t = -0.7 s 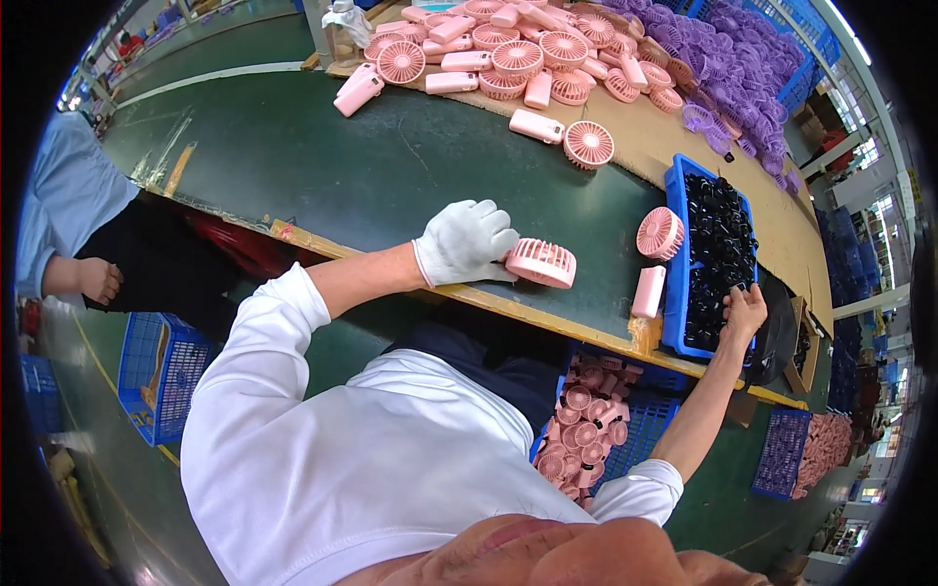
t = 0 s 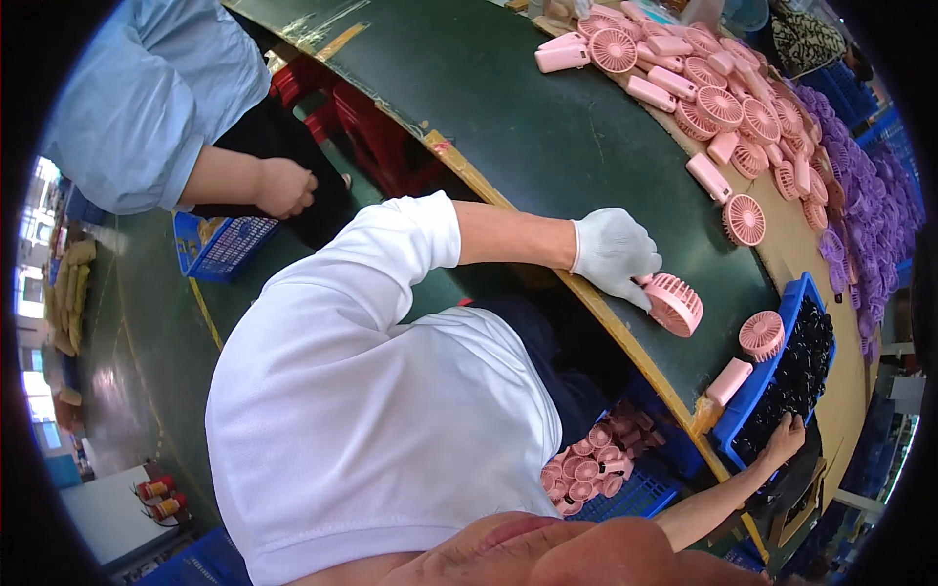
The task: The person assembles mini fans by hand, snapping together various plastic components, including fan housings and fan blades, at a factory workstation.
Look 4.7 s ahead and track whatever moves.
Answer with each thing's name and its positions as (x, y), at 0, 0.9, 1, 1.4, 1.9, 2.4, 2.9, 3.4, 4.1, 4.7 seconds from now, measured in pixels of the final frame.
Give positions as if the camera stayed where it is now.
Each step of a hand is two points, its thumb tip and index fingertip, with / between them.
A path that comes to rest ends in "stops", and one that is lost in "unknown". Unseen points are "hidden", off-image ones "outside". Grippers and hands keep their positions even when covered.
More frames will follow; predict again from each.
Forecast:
pink mini fan: (660, 294) (697, 276) (701, 287) (659, 268) (694, 318) (733, 333) stops
pink mini fan: (731, 204) (731, 204) (731, 204) (731, 204) (731, 204) (731, 204) (722, 221) (706, 242) (683, 169) (690, 281)
small black plastic clip: hidden (671, 290) (670, 300) (633, 280) (691, 347) hidden hidden hidden hidden hidden
small black plastic clip: hidden hidden hidden hidden hidden hidden hidden hidden (687, 320) (657, 322)
left hand: (640, 306)/(627, 272) (686, 314)/(661, 301) (674, 324)/(648, 295) (659, 295)/(645, 299) (656, 310)/(669, 307) (712, 172)/(719, 139) (708, 216)/(705, 195) (690, 232)/(677, 204) (673, 155)/(676, 169) (640, 263)/(646, 265)
right hand: (786, 413)/(789, 413) (674, 305)/(675, 303) (681, 314)/(671, 313) (672, 309)/(646, 296) (682, 313)/(696, 311) (749, 352)/(748, 357) (755, 400)/(756, 395) (779, 395)/(783, 391) (675, 308)/(695, 304) (637, 324)/(658, 321)

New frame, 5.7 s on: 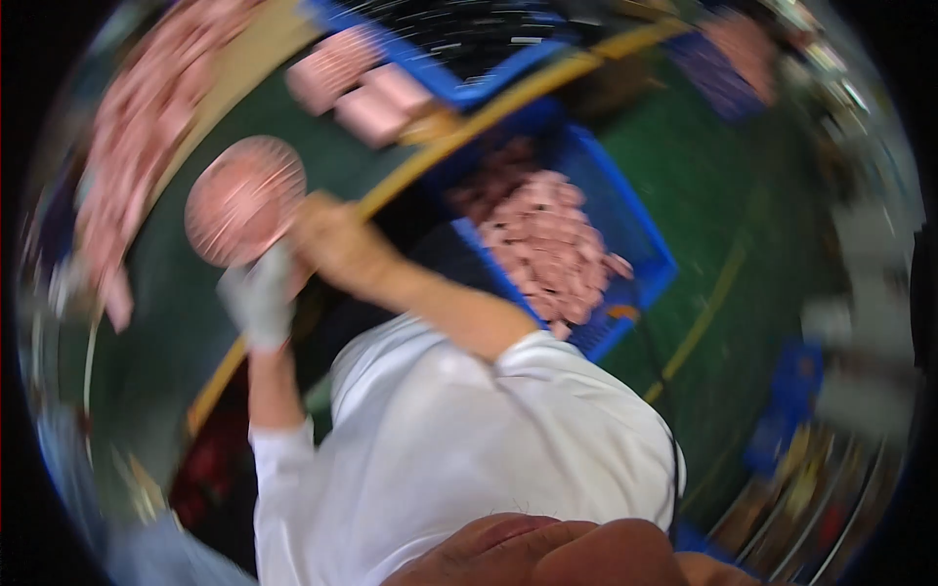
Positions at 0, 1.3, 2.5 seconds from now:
pink mini fan: (255, 217) (339, 169) (327, 131)
left hand: (269, 234)/(283, 240) (348, 222)/(308, 197) (126, 284)/(123, 278)
right hand: (287, 228)/(297, 243) (373, 189)/(281, 169) (345, 156)/(357, 119)

